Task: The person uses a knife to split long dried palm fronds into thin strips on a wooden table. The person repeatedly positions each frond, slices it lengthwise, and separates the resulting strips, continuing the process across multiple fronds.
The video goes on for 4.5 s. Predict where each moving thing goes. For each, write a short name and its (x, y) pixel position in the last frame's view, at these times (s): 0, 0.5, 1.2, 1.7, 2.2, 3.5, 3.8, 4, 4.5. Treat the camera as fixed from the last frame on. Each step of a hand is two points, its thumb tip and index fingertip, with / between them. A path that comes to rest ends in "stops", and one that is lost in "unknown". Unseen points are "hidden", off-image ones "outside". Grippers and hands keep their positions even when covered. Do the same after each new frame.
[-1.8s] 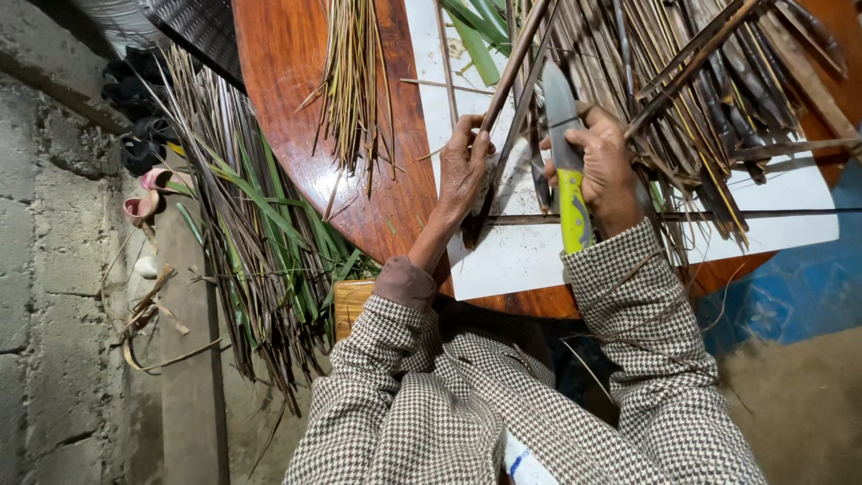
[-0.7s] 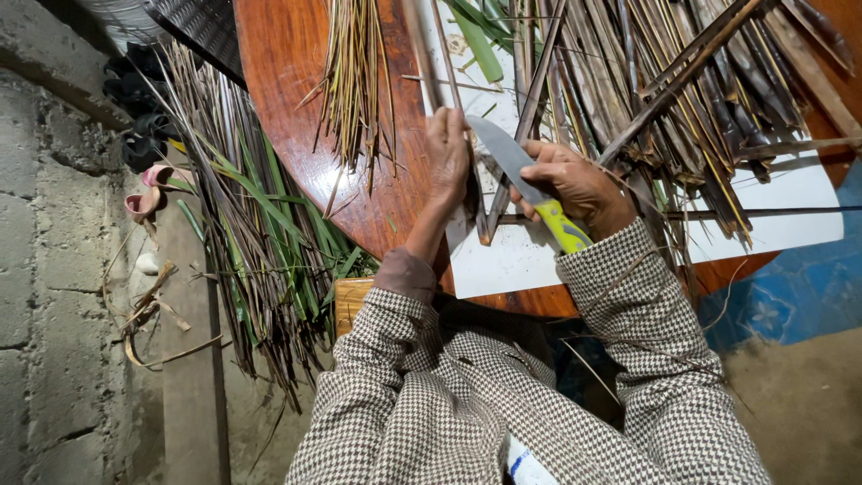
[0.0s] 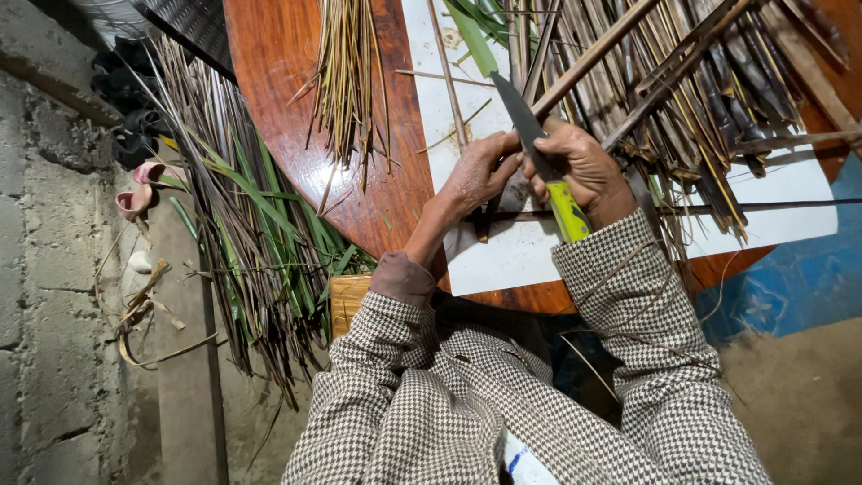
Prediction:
knife with lime-green handle: (550, 175) (591, 142) (568, 161) (549, 174) (547, 167) (536, 204) (537, 205) (538, 205) (548, 195)
dried palm frond with golden midrib: (593, 57) (624, 74) (577, 83) (565, 70) (542, 67) (532, 59) (534, 62) (527, 61) (559, 67)
left hand: (528, 154)/(527, 155) (500, 196)/(494, 200) (461, 196)/(485, 180) (508, 153)/(499, 169) (478, 149)/(481, 139) (466, 122)/(465, 127) (469, 125)/(467, 131) (468, 130)/(467, 134) (485, 158)/(489, 144)
right hand: (537, 142)/(530, 128) (598, 101)/(592, 98) (566, 119)/(549, 109) (535, 135)/(541, 133) (544, 126)/(555, 127) (518, 171)/(498, 117) (518, 171)/(498, 119) (519, 170)/(502, 120) (526, 155)/(511, 130)

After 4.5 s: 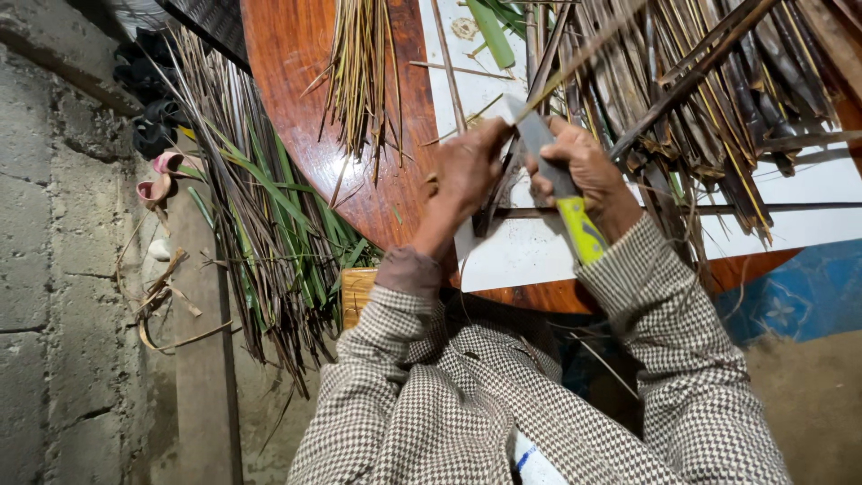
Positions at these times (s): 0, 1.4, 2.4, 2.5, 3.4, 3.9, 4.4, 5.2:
knife with lime-green handle: (563, 191) (528, 157) (519, 153) (519, 154) (561, 97) (547, 104) (513, 152) (562, 109)
dried palm frond with golden midrib: (579, 59) (535, 63) (540, 52) (541, 55) (627, 12) (620, 13) (579, 37) (613, 13)
thin curled palm strip: hidden (651, 284) (691, 236) (678, 230) (653, 242) (651, 273) (656, 282) (648, 304)
left hand: (499, 153)/(504, 138) (599, 216)/(588, 210) (607, 237)/(591, 216) (594, 227)/(603, 212) (571, 236)/(595, 240) (574, 219)/(573, 215) (568, 243)/(564, 217) (571, 256)/(578, 256)
right hand: (541, 150)/(527, 124) (517, 113)/(512, 84) (509, 110)/(510, 74) (508, 111)/(506, 76) (572, 45)/(573, 25) (561, 41)/(549, 34) (513, 86)/(508, 54) (567, 36)/(555, 29)

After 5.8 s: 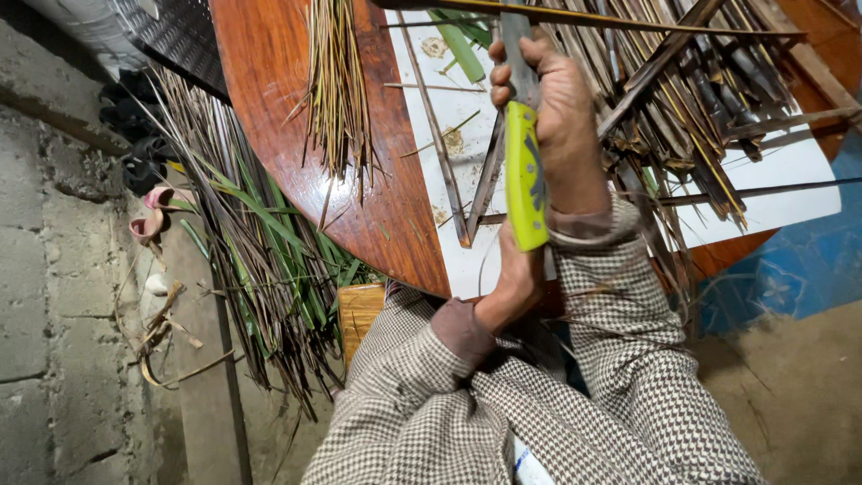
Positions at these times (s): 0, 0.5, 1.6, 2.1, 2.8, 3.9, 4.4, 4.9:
knife with lime-green handle: (520, 105) (508, 110) (495, 120) (493, 119) (537, 143) (536, 170) (540, 165) (548, 159)
dried palm frond with golden midrib: (579, 19) (558, 11) (621, 45) (609, 41) (588, 35) (518, 80) (509, 115) (504, 123)
narrow brown palm frond: (432, 123) (432, 123) (432, 123) (432, 123) (360, 120) (353, 188) stops
flat grey-brown palm frond: (494, 151) hidden hidden hidden (444, 192) (455, 192) stops
thin curled palm strip: (613, 286) (631, 266) (611, 254) (604, 241) (586, 208) (590, 363) stops
left hand: (543, 221)/(535, 183) (563, 250)/(570, 234) (562, 138)/(585, 142) (618, 274)/(633, 270) (480, 154)/(479, 143) (454, 210)/(465, 200) (420, 281)/(428, 261) (380, 271)/(383, 268)
right hand: (521, 43)/(512, 38) (523, 54)/(547, 16) (510, 79)/(531, 53) (502, 80)/(526, 55) (531, 89)/(516, 96) (516, 123)/(512, 111) (518, 116)/(516, 114) (532, 106)/(530, 101)

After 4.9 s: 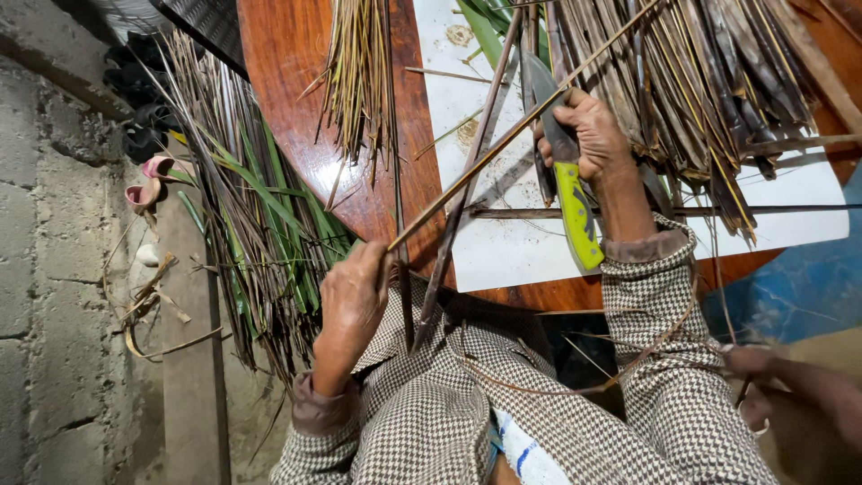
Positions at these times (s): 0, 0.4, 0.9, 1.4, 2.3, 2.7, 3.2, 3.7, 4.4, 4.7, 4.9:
knife with lime-green handle: (564, 162) (549, 170) (548, 173) (561, 166) (549, 173) (563, 167) (579, 155) (562, 167) (545, 182) stops
dried palm frond with golden midrib: (525, 121) (498, 136) (472, 160) (446, 194) (441, 213) (416, 244) (388, 265) (403, 224) (462, 176) (481, 165) (481, 165)
flat grey-brown palm frond: (470, 168) (470, 168) (470, 168) (470, 168) (470, 168) (470, 168) (470, 168) (470, 168) (470, 168) (491, 176) (490, 184)
left hand: (386, 260)/(389, 257) (425, 202)/(435, 186) (435, 196)/(439, 196) (397, 238)/(397, 240) (445, 222)/(444, 210) (423, 244)/(422, 239) (401, 251)/(393, 259) (422, 206)/(421, 198) (474, 182)/(474, 165) (478, 197)/(482, 179) (471, 276)/(478, 249)
right hand: (554, 107)/(552, 102) (535, 120)/(534, 111) (530, 123)/(528, 118) (548, 113)/(548, 112) (531, 122)/(531, 117) (547, 114)/(547, 110) (577, 102)/(569, 97) (551, 118)/(551, 113) (521, 133)/(520, 136) stops

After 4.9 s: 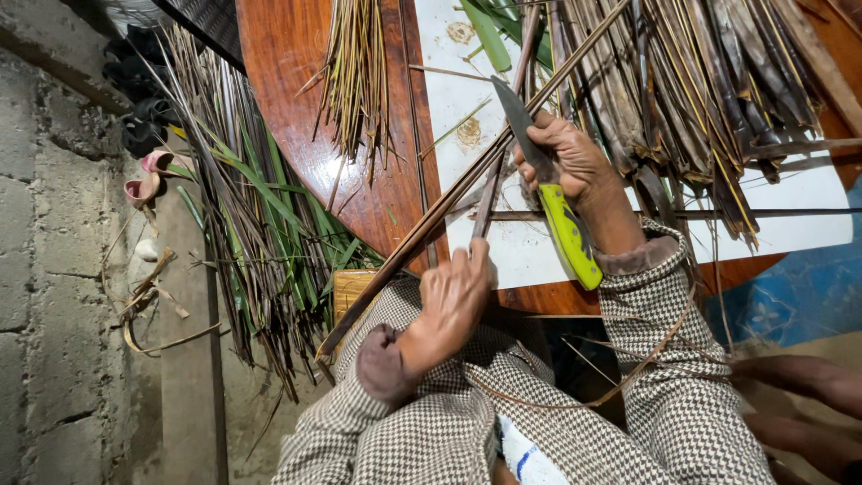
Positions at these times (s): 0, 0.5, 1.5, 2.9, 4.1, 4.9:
knife with lime-green handle: (547, 181) (566, 162) (595, 151) (587, 160) (606, 167) (606, 170)
dried palm frond with golden midrib: (482, 164) (497, 156) (539, 127) (520, 82) (523, 86) (528, 86)
narrow brown palm frond: (420, 162) (439, 126) (465, 117) stops
flat grey-brown palm frond: (492, 186) (513, 133) (526, 119) stops
left hand: (471, 276)/(478, 249) (504, 217)/(511, 209) (429, 229)/(425, 236) (457, 195)/(458, 179) (461, 194)/(468, 173) (467, 196)/(475, 175)
right hand: (526, 130)/(524, 129) (551, 108)/(560, 108) (590, 97)/(575, 77) (594, 86)/(558, 81) (566, 152)/(576, 103) (563, 152)/(570, 106)

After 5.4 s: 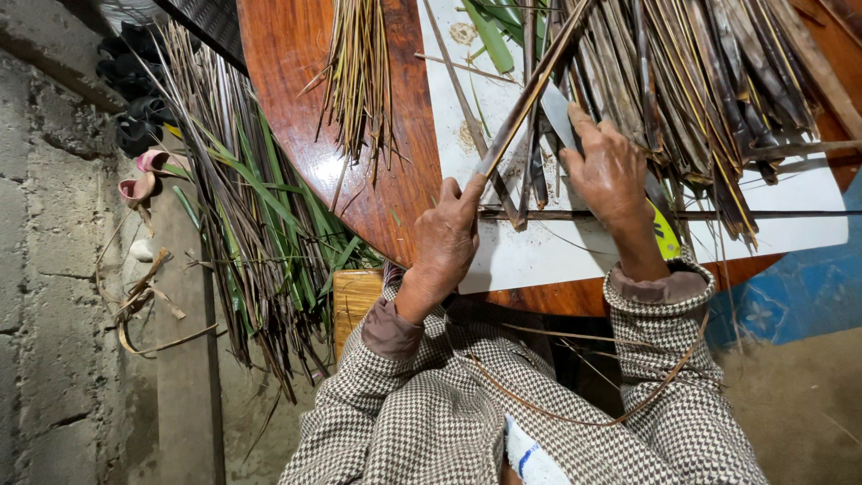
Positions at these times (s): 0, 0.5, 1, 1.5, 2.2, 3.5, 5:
knife with lime-green handle: (609, 172) (576, 169) (579, 159) (577, 156) (576, 177) (574, 163) (571, 174)
dried palm frond with golden midrib: (535, 88) (542, 82) (540, 79) (537, 90) (544, 91) (556, 82) (557, 83)
left hand: (473, 206)/(485, 180) (481, 192)/(487, 172) (492, 185)/(495, 160) (479, 210)/(476, 208) (492, 197)/(485, 202) (478, 146)/(488, 149) (534, 119)/(538, 126)
right hand: (567, 156)/(572, 110) (534, 164)/(540, 124) (527, 131)/(547, 117) (523, 130)/(544, 117) (512, 164)/(533, 148) (522, 153)/(540, 140) (500, 194)/(543, 145)

